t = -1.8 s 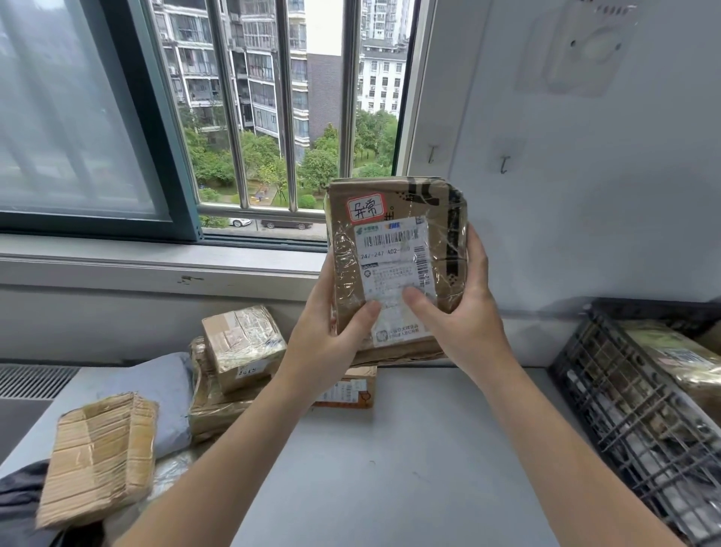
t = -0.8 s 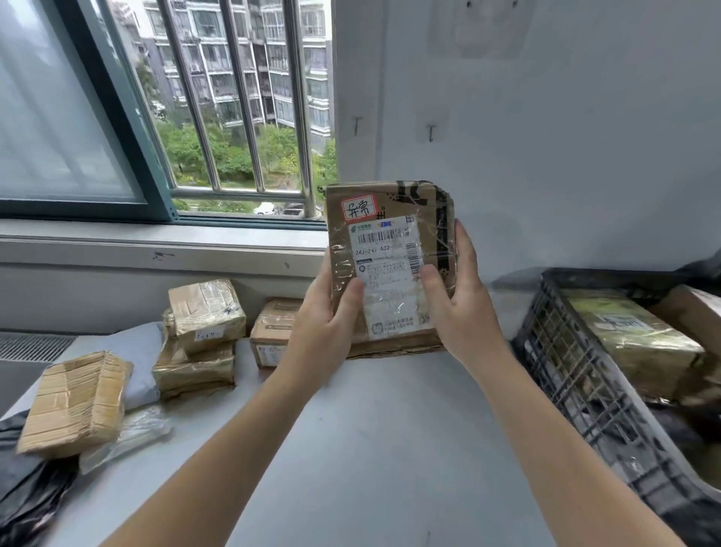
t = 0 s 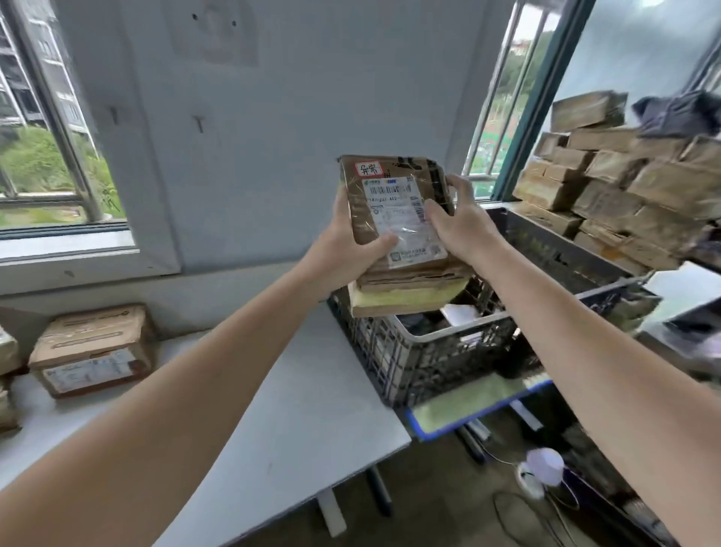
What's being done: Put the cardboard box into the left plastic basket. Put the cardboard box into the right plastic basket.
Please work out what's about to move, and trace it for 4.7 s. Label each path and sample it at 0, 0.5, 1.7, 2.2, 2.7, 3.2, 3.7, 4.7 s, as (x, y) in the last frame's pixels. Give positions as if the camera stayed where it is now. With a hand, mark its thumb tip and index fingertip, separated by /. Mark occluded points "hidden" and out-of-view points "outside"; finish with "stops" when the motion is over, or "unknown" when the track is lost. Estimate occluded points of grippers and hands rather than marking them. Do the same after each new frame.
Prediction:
worn cardboard box with black print: (402, 231) (466, 261) (429, 301) (424, 309) (421, 318) (425, 314) (425, 314) hidden
left hand: (393, 235)/(364, 190) (452, 264)/(423, 234) (425, 296)/(385, 276) (422, 340)/(401, 290) (401, 326)/(395, 293) (407, 328)/(387, 275) (404, 298)/(377, 258) (46, 406)/outside
right hand: (429, 197)/(443, 177) (459, 234)/(471, 205) (411, 284)/(416, 267) (430, 325)/(403, 288) (434, 338)/(404, 296) (428, 320)/(407, 276) (421, 297)/(405, 261) (88, 385)/(76, 323)

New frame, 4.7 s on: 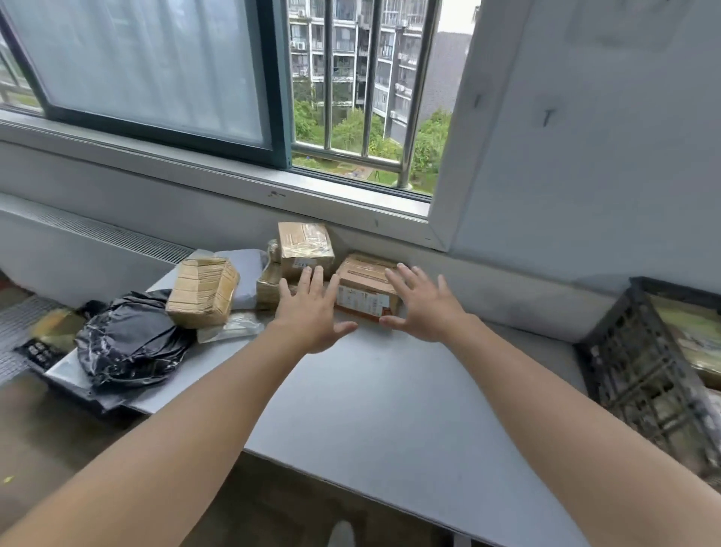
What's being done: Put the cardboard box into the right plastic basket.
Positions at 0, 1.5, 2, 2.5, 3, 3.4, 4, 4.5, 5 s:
small taped cardboard box with red-blue sticker: (305, 248) (301, 211) (298, 213) (313, 196) (312, 163) (302, 155) (353, 173) (465, 197) (630, 248)
left hand: (357, 319)/(335, 266) (280, 212)/(267, 177) (279, 166)/(280, 171) (279, 148)/(286, 155) (272, 140)/(271, 114) (263, 134)/(264, 103) (319, 154)/(321, 123) (449, 212)/(437, 148) (597, 281)/(614, 192)
right hand: (380, 317)/(388, 266) (305, 188)/(327, 190) (306, 162)/(316, 174) (324, 148)/(343, 157) (332, 123)/(334, 110) (327, 116)/(336, 92) (381, 142)/(393, 125) (498, 172)/(514, 167) (687, 222)/(709, 219)

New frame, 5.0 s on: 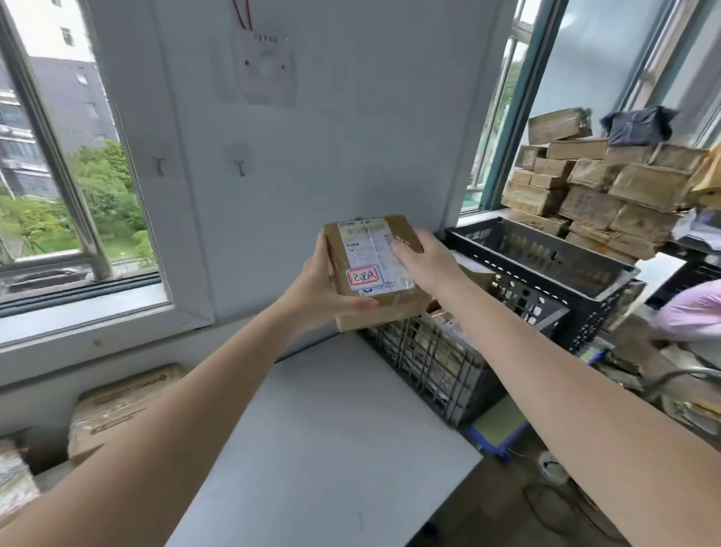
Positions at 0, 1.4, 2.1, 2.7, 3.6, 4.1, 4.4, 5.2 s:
small taped cardboard box with red-blue sticker: (375, 268) (509, 320) (503, 316) stops
orange-printed cardboard box: (122, 408) (122, 408) (122, 408) (122, 408) (122, 408) (143, 417) (154, 424) (109, 355)
left hand: (375, 307)/(346, 234) (528, 326)/(494, 291) (503, 309)/(476, 272) (355, 369)/(304, 322) (102, 501)/(24, 481) (133, 444)/(79, 429) (126, 437)/(74, 420) (48, 390)/(40, 373)
right hand: (393, 236)/(397, 226) (532, 327)/(491, 290) (507, 304)/(487, 271) (365, 358)/(344, 306) (126, 461)/(121, 407) (164, 420)/(183, 380) (157, 378)/(166, 375) (70, 320)/(106, 282)

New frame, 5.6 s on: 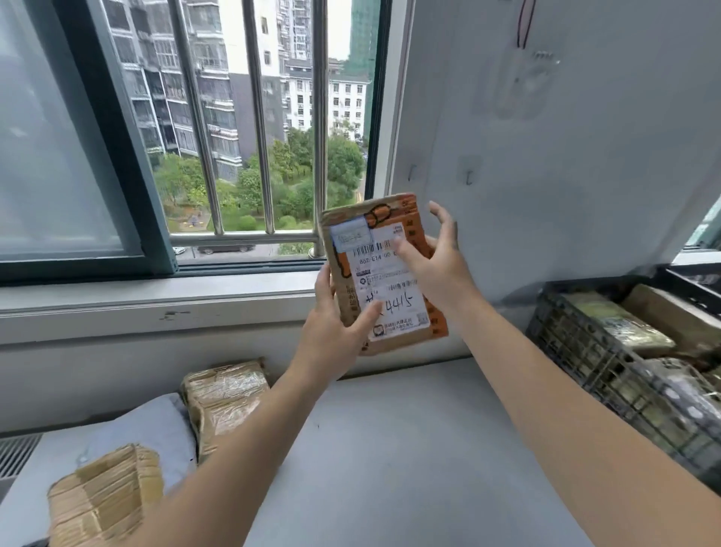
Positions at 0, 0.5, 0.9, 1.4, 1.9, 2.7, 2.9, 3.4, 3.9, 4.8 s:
orange-printed cardboard box: (383, 274) (425, 264) (461, 281) (558, 296) outside outside outside outside outside outside
left hand: (379, 303)/(340, 262) (425, 277)/(391, 234) (479, 297)/(445, 248) (581, 313)/(539, 264) outside/(703, 267) outside outside outside outside outside
right hand: (394, 234)/(424, 203) (464, 272)/(466, 212) (510, 287)/(507, 236) (619, 306)/(616, 262) outside outside outside outside outside outside

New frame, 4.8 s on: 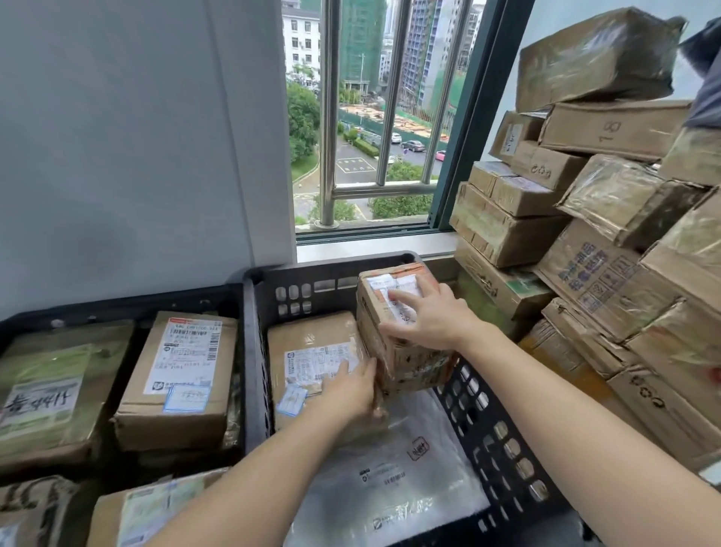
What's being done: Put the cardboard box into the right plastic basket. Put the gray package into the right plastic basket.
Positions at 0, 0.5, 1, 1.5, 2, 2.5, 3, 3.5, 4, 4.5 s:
orange-printed cardboard box: (406, 321) (402, 328) (392, 332) (398, 330) (393, 344) (393, 344) hidden hidden hidden hidden
left hand: (393, 417)/(375, 357) (384, 403)/(368, 318) (387, 383)/(375, 320) (370, 430)/(358, 354) (362, 394)/(344, 323) outside unknown
right hand: (379, 325)/(389, 292) (383, 355)/(389, 304) (409, 377)/(391, 317) (361, 368)/(366, 324) (359, 336)/(367, 292) outside unknown

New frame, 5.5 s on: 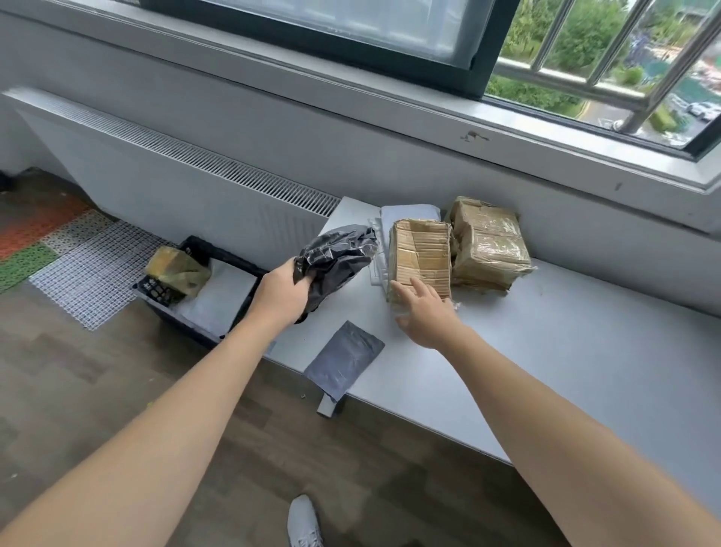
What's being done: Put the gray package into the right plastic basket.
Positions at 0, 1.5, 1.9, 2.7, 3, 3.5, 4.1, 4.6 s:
black plastic bag package: (332, 262) (368, 343) (368, 343) (368, 343) (368, 343) (368, 343) (368, 343) hidden
small gray package: (344, 359) (567, 373) (691, 377) outside outside outside outside hidden
left hand: (310, 268)/(312, 272) (484, 330)/(492, 315) (512, 274)/(529, 272) (566, 245)/(556, 223) (606, 203)/(595, 172) (638, 165)/(638, 61) outside outside
right hand: (397, 316)/(393, 280) (516, 332)/(504, 327) (556, 299)/(555, 295) (616, 207)/(659, 154) (657, 197)/outside outside outside unknown

